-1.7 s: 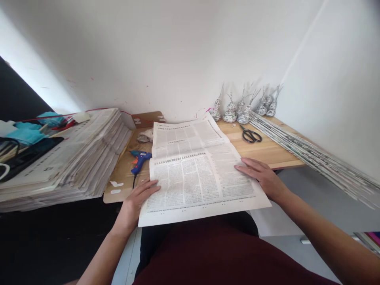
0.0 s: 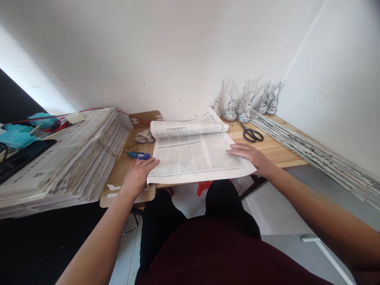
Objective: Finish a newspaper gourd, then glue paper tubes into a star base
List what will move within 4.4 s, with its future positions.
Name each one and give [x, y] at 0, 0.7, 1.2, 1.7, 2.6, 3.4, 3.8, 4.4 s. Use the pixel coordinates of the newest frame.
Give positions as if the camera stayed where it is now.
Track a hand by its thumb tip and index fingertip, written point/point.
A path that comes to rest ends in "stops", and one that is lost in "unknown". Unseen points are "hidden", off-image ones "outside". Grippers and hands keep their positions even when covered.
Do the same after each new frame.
left hand: [152, 172]/[159, 161] [155, 191]/[164, 184] [164, 187]/[172, 176] [170, 185]/[178, 176] [182, 180]/[187, 176] [175, 174]/[166, 175] [166, 171]/[159, 171] [162, 170]/[156, 173]
right hand: [237, 171]/[228, 153] [245, 169]/[233, 164] [240, 176]/[229, 168] [231, 176]/[220, 170] [225, 173]/[220, 173] [223, 164]/[232, 167] stops

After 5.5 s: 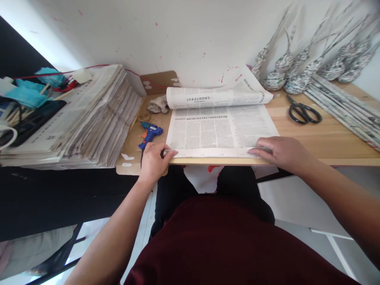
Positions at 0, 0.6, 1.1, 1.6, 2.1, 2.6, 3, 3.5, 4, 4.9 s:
left hand: [174, 151]/[169, 153] [174, 154]/[168, 156] [174, 149]/[169, 151] [174, 151]/[169, 153] [174, 151]/[169, 153] [174, 153]/[170, 154] [171, 158]/[189, 154] [207, 173]/[212, 153] [213, 169]/[217, 150] [230, 173]/[241, 152]
right hand: [250, 149]/[262, 153] [250, 150]/[262, 153] [251, 149]/[264, 151] [250, 149]/[263, 151] [250, 149]/[262, 151] [249, 149]/[263, 151] [250, 148]/[263, 151] [251, 149]/[264, 152] [261, 150]/[272, 153] [280, 148]/[298, 157]

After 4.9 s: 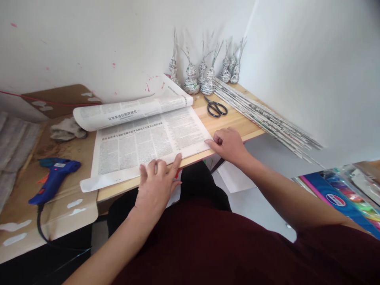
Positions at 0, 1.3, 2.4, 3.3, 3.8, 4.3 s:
left hand: [176, 179]/[178, 156] [168, 175]/[179, 156] [170, 175]/[180, 155] [168, 175]/[179, 156] [169, 173]/[176, 156] [165, 175]/[176, 157]
right hand: [207, 141]/[219, 145] [208, 136]/[220, 145] [200, 141]/[213, 145] [213, 135]/[209, 127] [166, 192]/[173, 154] [192, 174]/[197, 145]

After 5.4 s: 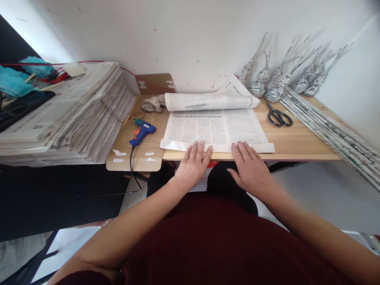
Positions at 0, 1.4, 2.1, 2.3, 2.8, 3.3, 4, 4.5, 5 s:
left hand: [201, 162]/[210, 148] [178, 165]/[175, 144] [179, 165]/[187, 148] [180, 166]/[187, 149] [181, 165]/[188, 149] [189, 168]/[191, 148] [220, 170]/[231, 153] [221, 167]/[234, 152] [224, 161]/[238, 150]
right hand: [229, 166]/[232, 145] [228, 165]/[233, 144] [227, 165]/[234, 143] [222, 167]/[227, 145] [199, 167]/[202, 145] [246, 167]/[257, 146] [282, 143]/[275, 138] [256, 140]/[265, 151] [265, 143]/[272, 153]

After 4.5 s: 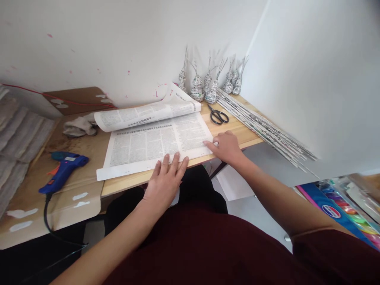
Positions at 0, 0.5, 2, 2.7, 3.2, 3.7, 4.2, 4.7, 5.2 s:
newspaper sheet: [154, 133] [155, 133] [160, 131] stops
left hand: [179, 178]/[187, 159] [181, 171]/[191, 155] [145, 157]/[135, 165] [136, 158]/[125, 162] [135, 156]/[126, 159] [130, 156]/[125, 158] [131, 164]/[124, 161] [149, 185]/[134, 159] [150, 188]/[144, 159]
right hand: [204, 142]/[215, 149] [212, 142]/[219, 149] [194, 173]/[187, 152] [195, 170]/[187, 152] [195, 170]/[187, 152] [196, 169]/[186, 152] stops

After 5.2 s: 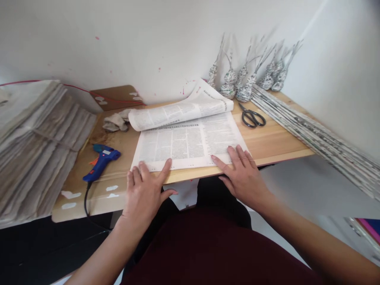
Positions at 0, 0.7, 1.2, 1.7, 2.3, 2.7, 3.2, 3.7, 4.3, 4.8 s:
left hand: [172, 189]/[168, 160] [217, 189]/[222, 166] [198, 183]/[208, 166] [174, 186]/[179, 166] [160, 187]/[159, 162] [161, 186]/[152, 163] unknown
right hand: [222, 175]/[213, 157] [223, 175]/[224, 152] stops

